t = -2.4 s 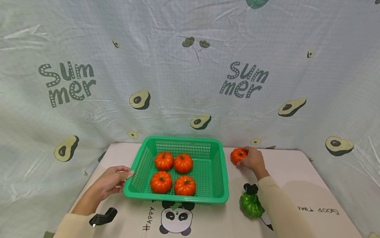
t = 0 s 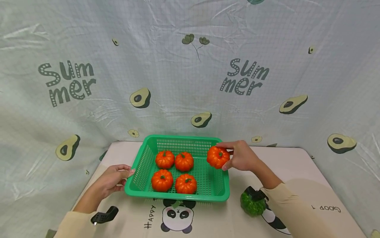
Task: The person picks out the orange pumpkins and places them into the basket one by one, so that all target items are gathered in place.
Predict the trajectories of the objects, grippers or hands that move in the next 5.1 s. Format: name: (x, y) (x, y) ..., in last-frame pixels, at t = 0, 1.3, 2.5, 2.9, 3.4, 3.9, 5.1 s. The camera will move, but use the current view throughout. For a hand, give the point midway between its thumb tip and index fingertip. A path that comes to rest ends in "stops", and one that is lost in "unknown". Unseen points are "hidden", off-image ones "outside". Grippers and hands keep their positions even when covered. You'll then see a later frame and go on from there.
small orange pumpkin: (218, 157) (207, 159) (205, 158) (205, 159) (204, 160) (204, 161) hidden
right hand: (216, 158) (205, 159) (203, 159) stops

